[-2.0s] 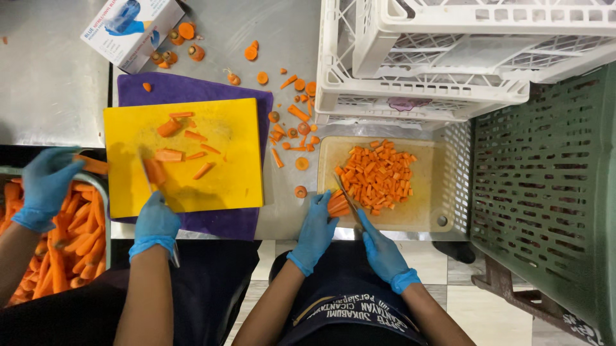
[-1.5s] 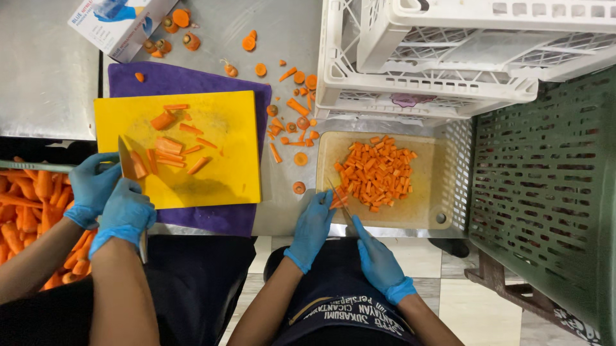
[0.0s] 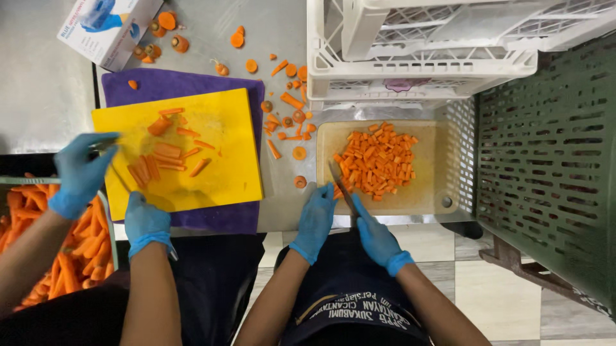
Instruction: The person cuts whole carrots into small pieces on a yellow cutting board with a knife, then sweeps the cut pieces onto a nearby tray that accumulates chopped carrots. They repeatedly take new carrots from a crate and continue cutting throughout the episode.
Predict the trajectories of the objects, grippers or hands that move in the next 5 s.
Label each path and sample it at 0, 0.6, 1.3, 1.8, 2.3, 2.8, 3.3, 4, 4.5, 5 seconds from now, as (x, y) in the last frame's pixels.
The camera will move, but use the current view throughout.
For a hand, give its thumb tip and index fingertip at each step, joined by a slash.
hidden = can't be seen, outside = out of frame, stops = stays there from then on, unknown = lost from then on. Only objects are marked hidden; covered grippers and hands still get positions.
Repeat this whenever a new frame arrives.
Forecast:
kitchen knife: (345, 192) (342, 201) (339, 199) (365, 186) (331, 207) (344, 181) (347, 197) (340, 184) (331, 191) (347, 186)
left hand: (333, 193)/(329, 190) (336, 199)/(331, 183) (333, 206)/(335, 197) (346, 194)/(342, 185) (223, 175)/(215, 173) (321, 193)/(322, 188) (331, 200)/(329, 191) (331, 198)/(325, 185) (331, 197)/(329, 191) (328, 190)/(325, 186)
right hand: (357, 219)/(356, 192) (356, 234)/(355, 206) (353, 233)/(351, 205) (377, 218)/(381, 194) (359, 229)/(350, 206) (363, 211)/(360, 189) (364, 231)/(361, 202) (357, 219)/(355, 192) (355, 228)/(349, 201) (364, 219)/(361, 195)

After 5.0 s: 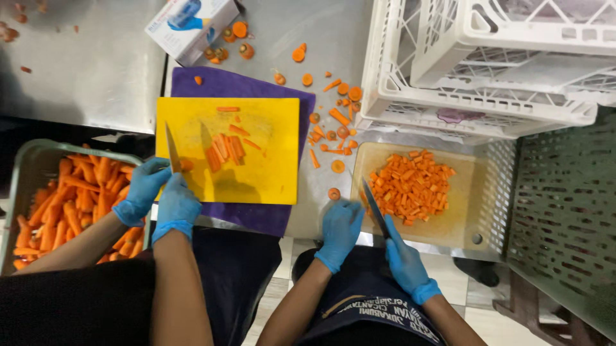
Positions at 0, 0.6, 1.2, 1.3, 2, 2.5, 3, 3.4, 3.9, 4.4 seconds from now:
kitchen knife: (374, 208) (372, 202) (373, 214) (369, 214) (366, 207) (359, 215) (374, 202) (372, 216) (370, 211) (364, 209)
carrot stick: (315, 159) (318, 157) (362, 215) (364, 214) hidden hidden hidden hidden hidden hidden
thin carrot stick: (336, 152) (336, 152) (336, 152) (336, 152) (336, 152) (345, 166) (353, 180) (363, 218) hidden hidden
left hand: (357, 209)/(354, 204) (315, 170)/(315, 167) (358, 222)/(354, 210) (357, 221)/(356, 214) (357, 213)/(356, 208) (328, 152)/(331, 147) (343, 187)/(344, 183) (361, 226)/(357, 213) (362, 222)/(360, 219) (361, 220)/(359, 222)

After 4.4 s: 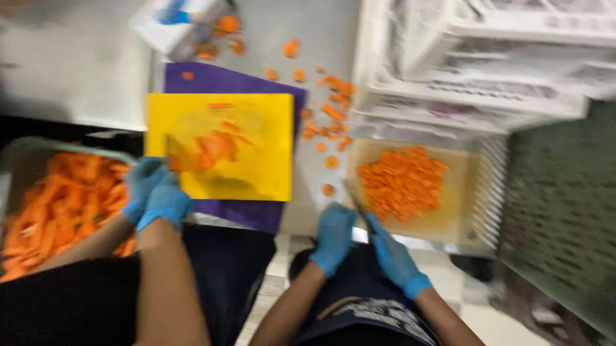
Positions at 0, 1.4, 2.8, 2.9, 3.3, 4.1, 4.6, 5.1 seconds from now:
kitchen knife: (358, 206) (370, 198) (372, 209) (373, 204) (371, 215) (367, 212) (370, 204) (368, 218)
left hand: (355, 217)/(354, 218) (330, 187)/(332, 174) (359, 219)/(356, 197) (359, 219)/(357, 199) (359, 220)/(358, 205) (359, 220)/(359, 208) (360, 216)/(356, 198) (359, 218)/(359, 205)
right hand: (375, 238)/(374, 215) (385, 229)/(384, 204) (381, 246)/(384, 219) (382, 247)/(386, 220) (379, 251)/(382, 223) (376, 248)/(378, 219) (379, 246)/(384, 218) (375, 253)/(377, 224)

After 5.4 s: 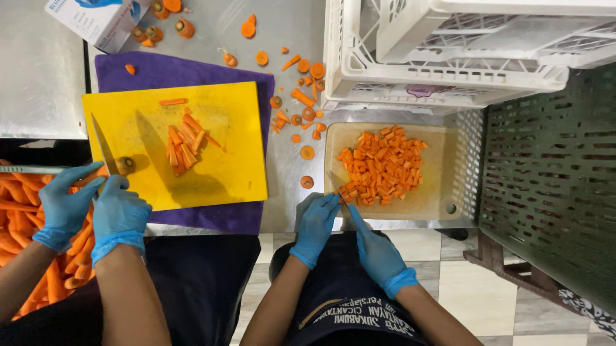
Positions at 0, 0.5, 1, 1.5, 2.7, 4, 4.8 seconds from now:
kitchen knife: (343, 197) (354, 194) (344, 196) (340, 195) (349, 184) stops
handful of carrot sticks: hidden hidden (185, 128) (172, 128) (340, 169) (332, 186) (332, 181)
left hand: (337, 207)/(336, 196) (336, 204)/(333, 193) (228, 142)/(208, 126) (186, 113)/(173, 104) (341, 187)/(332, 156) (337, 207)/(317, 176) (317, 178)/(321, 162)
right hand: (359, 238)/(357, 207) (372, 226)/(372, 200) (366, 225)/(362, 200) (351, 219)/(347, 194) (360, 209)/(360, 183) (367, 224)/(364, 198) (362, 221)/(361, 195)

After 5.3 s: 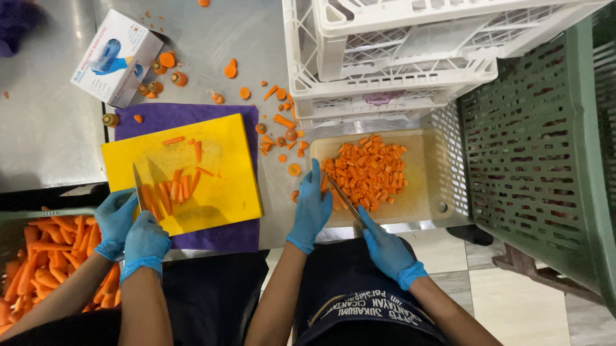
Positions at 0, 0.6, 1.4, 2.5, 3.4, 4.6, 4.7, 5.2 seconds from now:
kitchen knife: (346, 198) (351, 203) (356, 212) (348, 219) (349, 210) (362, 218) (356, 225) (341, 222)
handful of carrot sticks: (333, 194) (334, 197) (339, 208) (339, 213) (345, 214) (345, 213) hidden hidden
left hand: (327, 192)/(313, 162) (323, 193)/(320, 173) (335, 218)/(333, 205) (333, 222)/(332, 213) (340, 224)/(337, 213) (337, 223)/(332, 215) (330, 213)/(323, 206) (319, 184)/(317, 177)
right hand: (365, 234)/(362, 207) (374, 239)/(369, 212) (376, 250)/(374, 224) (366, 261)/(364, 233) (366, 251)/(365, 223) (373, 255)/(373, 230) (373, 263)/(372, 238) (361, 257)/(357, 233)

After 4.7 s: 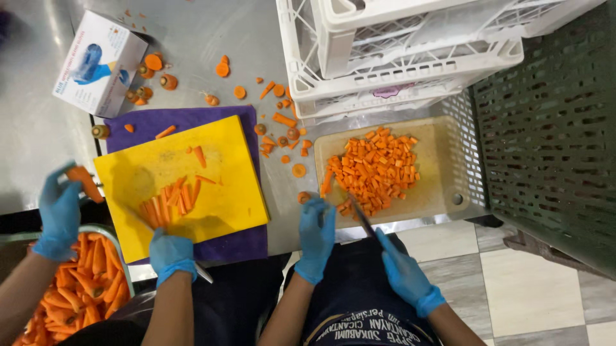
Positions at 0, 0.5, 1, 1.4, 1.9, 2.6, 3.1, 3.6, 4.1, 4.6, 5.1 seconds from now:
kitchen knife: (363, 217) (348, 216) (356, 198) (351, 203) (358, 200) (345, 207) (342, 209) (335, 210) (364, 201) (344, 203) (352, 202)
long carrot stick: (326, 182) (328, 173) (330, 187) (321, 202) hidden hidden (312, 215) (294, 231) (332, 195) (319, 205) (338, 204)
left hand: (335, 208)/(328, 201) (322, 178)/(319, 171) (325, 194)/(323, 184) (322, 205)/(321, 190) (329, 197)/(331, 184) (334, 206)/(332, 201) (326, 205)/(323, 200) (300, 223)/(301, 211) (330, 197)/(325, 186) (316, 208)/(312, 198) (335, 210)/(327, 197)
right hand: (383, 255)/(380, 230) (370, 251)/(364, 226) (374, 225)/(368, 200) (379, 236)/(371, 210) (386, 239)/(379, 212) (366, 245)/(360, 217) (370, 245)/(364, 217) (365, 243)/(353, 216) (389, 239)/(384, 211) (373, 234)/(364, 209) (375, 236)/(368, 208)

